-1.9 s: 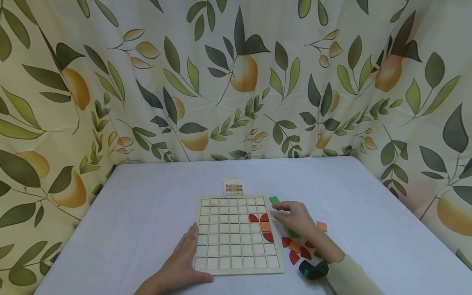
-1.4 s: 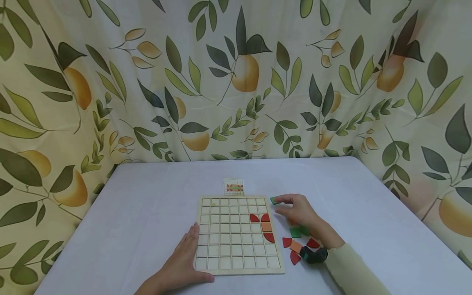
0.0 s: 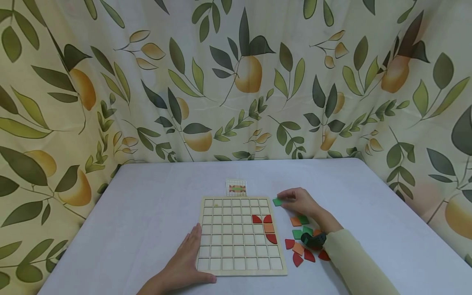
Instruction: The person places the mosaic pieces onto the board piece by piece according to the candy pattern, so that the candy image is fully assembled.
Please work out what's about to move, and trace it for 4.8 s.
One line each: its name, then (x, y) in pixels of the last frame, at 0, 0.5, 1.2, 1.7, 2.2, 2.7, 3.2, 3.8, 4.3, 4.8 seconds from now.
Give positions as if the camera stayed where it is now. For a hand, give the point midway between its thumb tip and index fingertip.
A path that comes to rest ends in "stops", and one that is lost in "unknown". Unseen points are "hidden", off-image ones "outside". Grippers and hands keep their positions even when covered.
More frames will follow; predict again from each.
green square tile: (277, 202) (276, 203) (267, 213) (264, 219) (261, 224) (260, 227) stops
right hand: (287, 199) (285, 201) (277, 212) (273, 218) (269, 223) (269, 225) stops

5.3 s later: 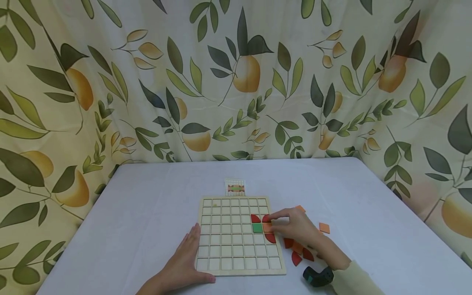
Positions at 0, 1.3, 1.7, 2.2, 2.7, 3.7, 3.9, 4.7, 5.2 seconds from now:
red quarter-circle tile: (288, 243) (289, 243) (289, 244) (288, 242) (282, 239) (265, 238) (262, 238) stops
right hand: (276, 223) (292, 243) (292, 243) (290, 242) (285, 240) (269, 239) (266, 240) stops

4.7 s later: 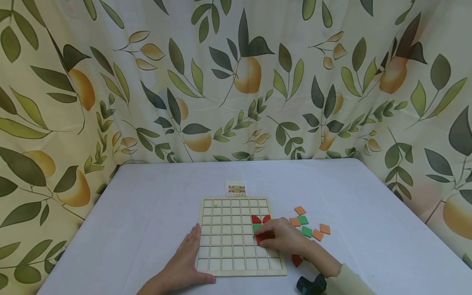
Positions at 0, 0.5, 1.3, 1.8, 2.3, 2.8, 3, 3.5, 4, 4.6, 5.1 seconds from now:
orange square tile: (299, 211) (299, 211) (299, 211) (299, 211) (299, 211) (299, 211) (299, 211) (300, 210) (299, 210) (298, 209) (288, 209)
right hand: (263, 239) (266, 238) (265, 237) (271, 230) (285, 220) (297, 213) (301, 211) (306, 209) (307, 210) (305, 209) (295, 207)

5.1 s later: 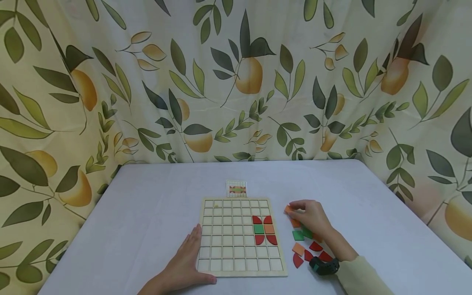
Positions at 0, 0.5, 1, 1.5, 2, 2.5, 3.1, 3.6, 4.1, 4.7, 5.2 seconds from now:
orange square tile: (289, 210) (275, 209) (263, 212) (251, 215) (248, 217) stops
right hand: (296, 208) (284, 208) (269, 211) (258, 214) (255, 216) (254, 218) (254, 219) (254, 219) (256, 218) (274, 216) (285, 216)

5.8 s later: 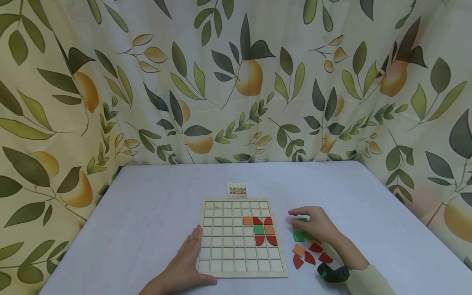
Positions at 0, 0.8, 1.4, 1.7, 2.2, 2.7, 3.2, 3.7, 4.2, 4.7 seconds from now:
green square tile: (302, 220) (302, 220) (303, 221) (303, 221) (303, 220) (298, 218) (286, 218) (274, 221) (265, 224) (256, 228)
right hand: (296, 217) (308, 218) (312, 219) (312, 220) (312, 220) (306, 217) (295, 218) (282, 222) (273, 223) (263, 227)

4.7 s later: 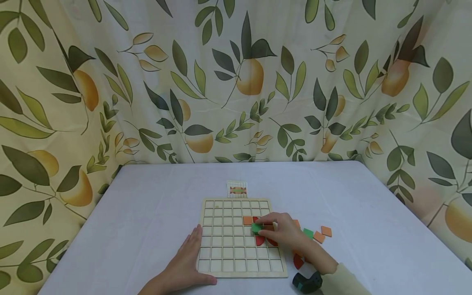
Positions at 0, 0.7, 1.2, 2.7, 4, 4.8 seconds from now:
right hand: (263, 227) (258, 229) (257, 229) (259, 228) (296, 222) (301, 222)

